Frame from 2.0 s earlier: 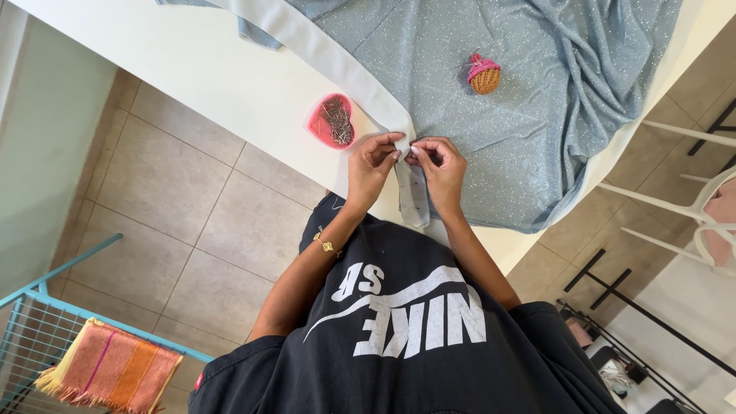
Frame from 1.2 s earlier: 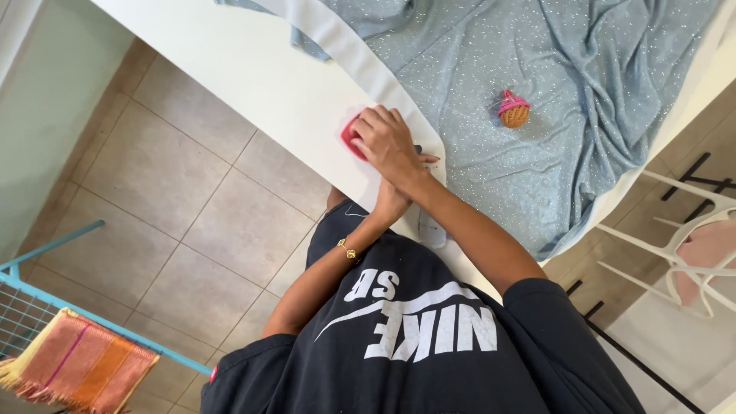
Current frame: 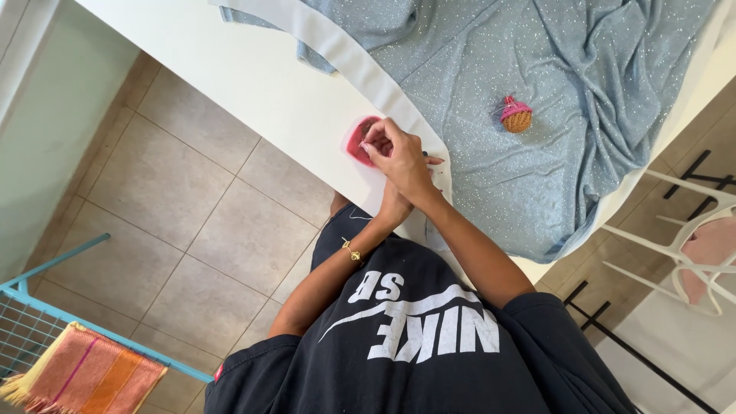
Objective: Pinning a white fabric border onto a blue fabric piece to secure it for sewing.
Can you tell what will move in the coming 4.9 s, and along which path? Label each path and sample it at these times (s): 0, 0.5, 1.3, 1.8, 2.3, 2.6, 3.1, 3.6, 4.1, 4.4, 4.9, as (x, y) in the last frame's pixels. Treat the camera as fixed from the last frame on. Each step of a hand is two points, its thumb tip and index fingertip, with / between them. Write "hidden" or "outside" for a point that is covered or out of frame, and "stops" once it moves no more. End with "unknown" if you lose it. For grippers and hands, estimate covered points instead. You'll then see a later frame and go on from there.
white fabric border strip: (389, 94) (390, 96) (389, 98) (398, 92) (401, 92) (401, 93) (403, 94) (406, 97) (402, 96) stops
sewing pin: (368, 143) (375, 143) hidden hidden hidden hidden (441, 153) stops
left hand: (345, 195)/(351, 188) (413, 173)/(419, 163) (432, 178)/(438, 168) (434, 181)/(443, 167) (431, 157)/(430, 147) (432, 155)/(429, 143) (430, 157)/(428, 140) stops
right hand: (364, 146)/(368, 140) (375, 142)/(379, 141) (405, 126)/(415, 120) (418, 99)/(428, 102) (421, 100)/(430, 103) (421, 101)/(430, 104) (447, 146)/(447, 150) (445, 149)/(450, 154) (444, 148)/(445, 153) (447, 145)/(447, 151) (444, 145)/(445, 145)

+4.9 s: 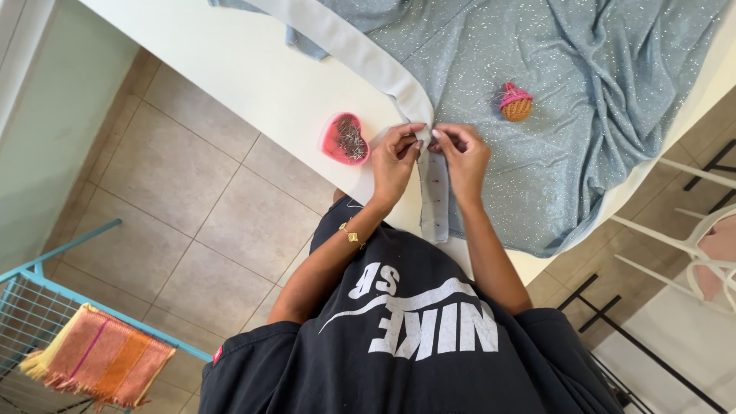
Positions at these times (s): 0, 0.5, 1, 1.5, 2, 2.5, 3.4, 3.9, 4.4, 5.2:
white fabric border strip: (389, 77) (390, 68) (384, 70) (388, 73) (391, 73) (391, 76) (387, 68) (390, 61) stops
left hand: (419, 143)/(420, 125) (418, 141)/(404, 135) (375, 131)/(377, 134) (372, 139)/(369, 138) (359, 153)/(360, 133) (414, 134)/(417, 119) (395, 111)/(389, 93) (398, 105)/(399, 98) (411, 112)/(394, 97) (405, 112)/(390, 95)
right hand: (436, 130)/(437, 129) (418, 145)/(420, 128) (359, 154)/(360, 146) (399, 136)/(408, 121) (345, 160)/(344, 157) (407, 116)/(411, 111) (407, 70)/(419, 72) (414, 64)/(426, 65) (419, 71)/(431, 75) (433, 106)/(435, 108)

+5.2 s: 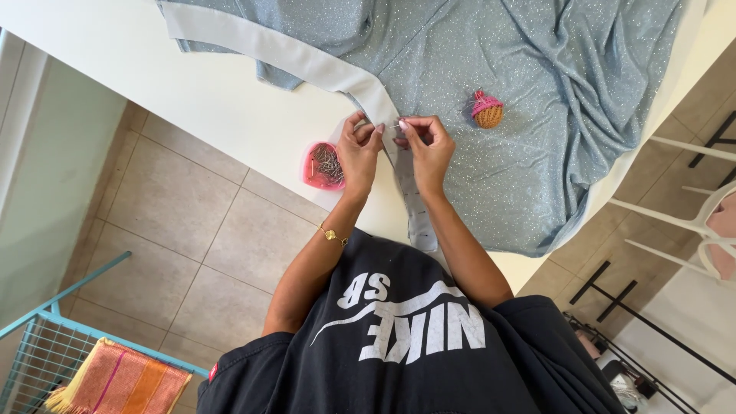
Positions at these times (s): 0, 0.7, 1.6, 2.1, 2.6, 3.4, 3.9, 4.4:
pink heart-shaped pin dish: (324, 167) (324, 167) (324, 167) (324, 167) (333, 173) (428, 60) (433, 52) (433, 52)
white fabric border strip: (361, 85) (361, 85) (361, 86) (361, 87) (359, 77) (339, 79) (346, 76) (344, 72)
sparkly blue fabric: (509, 92) (510, 92) (510, 91) (509, 91) (510, 88) (508, 62) (516, 52) (512, 45)
left hand: (379, 127)/(364, 112) (380, 127)/(364, 112) (381, 126)/(370, 117) (385, 124)/(374, 117) (370, 102)/(369, 90) (358, 87)/(348, 109) (361, 88)/(365, 100) (365, 87)/(363, 99)
right hand: (402, 121)/(405, 122) (398, 126)/(405, 131) (404, 119)/(403, 118) (404, 120)/(401, 117) (318, 193)/(337, 156) (416, 84)/(437, 37) (433, 77)/(431, 63) (426, 67)/(431, 62)

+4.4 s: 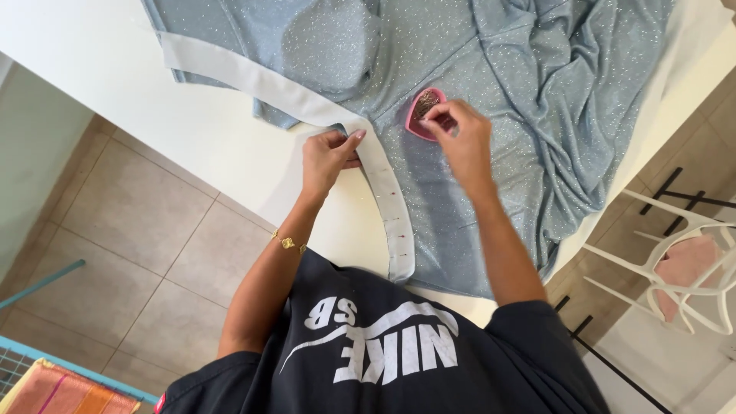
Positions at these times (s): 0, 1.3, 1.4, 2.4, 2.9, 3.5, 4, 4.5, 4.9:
white fabric border strip: (339, 117) (333, 119) (333, 119) (333, 119) (333, 117) (334, 117) (335, 117) (330, 115) (334, 103)
sparkly blue fabric: (500, 113) (492, 121) (492, 121) (492, 121) (492, 121) (493, 120) (494, 118) (487, 109) (475, 103)
sewing pin: (422, 121) (369, 137) (369, 137) (366, 137) (365, 137) (368, 133) (366, 136) hidden hidden
left hand: (359, 133)/(356, 143) (355, 139)/(354, 146) (355, 140)/(353, 146) (355, 139)/(353, 145) (354, 139)/(352, 140) (353, 142)/(354, 145) (356, 140)/(356, 146) (357, 146)/(349, 127) (355, 133)/(348, 132)
right hand: (420, 125)/(426, 121) (373, 134)/(376, 134) (374, 133)/(376, 133) (370, 133)/(374, 134) (368, 134)/(372, 135) (372, 131)/(375, 131) (371, 132)/(372, 132) (331, 122)/(346, 100) (320, 91)/(326, 79)

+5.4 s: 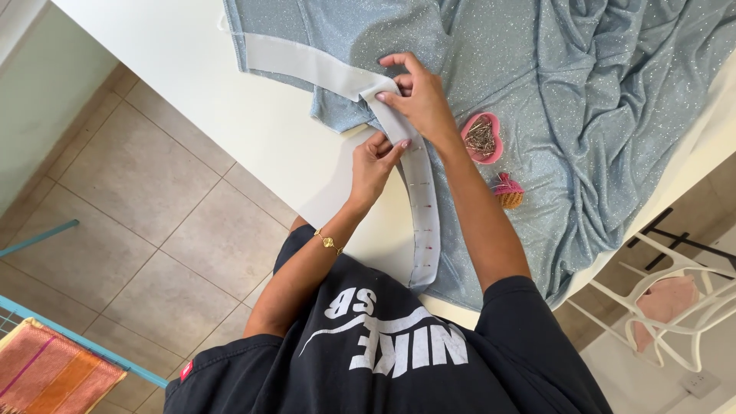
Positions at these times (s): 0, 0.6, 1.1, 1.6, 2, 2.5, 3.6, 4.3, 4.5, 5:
sparkly blue fabric: (535, 136) (558, 151) (551, 152) (550, 152) (548, 150) (553, 149) (554, 148) (563, 143) (550, 144) (550, 146)
sewing pin: hidden hidden hidden hidden hidden hidden (493, 133) (497, 131) (474, 133) (413, 137)
left hand: (408, 141)/(376, 156) (406, 137)/(390, 155) (404, 139)/(403, 134) (404, 140)/(402, 134) (394, 141)/(393, 136) (402, 139)/(399, 132) (398, 138)/(396, 133) (393, 131)/(396, 129) (389, 130)/(393, 134) (385, 131)/(390, 139)
right hand: (377, 98)/(381, 67) (476, 113)/(484, 112) (470, 145)/(474, 140) (493, 135)/(494, 137) (490, 132)/(490, 128) (490, 130)/(492, 129) (492, 132)/(497, 133) (500, 131)/(503, 133) (455, 130)/(457, 134) (418, 133)/(419, 136)

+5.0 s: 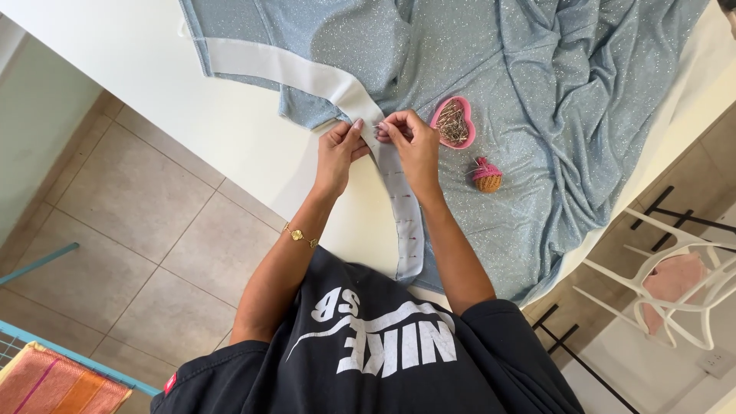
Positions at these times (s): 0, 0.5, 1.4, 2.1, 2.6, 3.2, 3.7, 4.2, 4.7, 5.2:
white fabric border strip: (361, 108) (362, 106) (362, 106) (361, 107) (362, 108) (362, 108) (364, 107) (365, 107) (358, 115) (346, 103)
sparkly blue fabric: (516, 124) (517, 124) (517, 123) (516, 121) (516, 122) (516, 122) (518, 122) (520, 123) (515, 116) (499, 98)
left hand: (356, 126)/(362, 133) (358, 125)/(363, 135) (373, 130)/(367, 125) (371, 134)/(367, 124) (370, 127)/(367, 120) (369, 126)/(367, 119) (373, 127)/(370, 122) (369, 130)/(366, 126) (364, 135)/(356, 140) (361, 120)/(349, 120)
right hand: (382, 122)/(384, 125) (372, 126)/(379, 127) (378, 117)/(381, 119) (372, 115)/(378, 118) (380, 120)/(384, 126) (379, 125)/(384, 127) (379, 121)/(381, 123) (380, 121)/(382, 121) (337, 102)/(351, 68) (302, 62)/(304, 43)

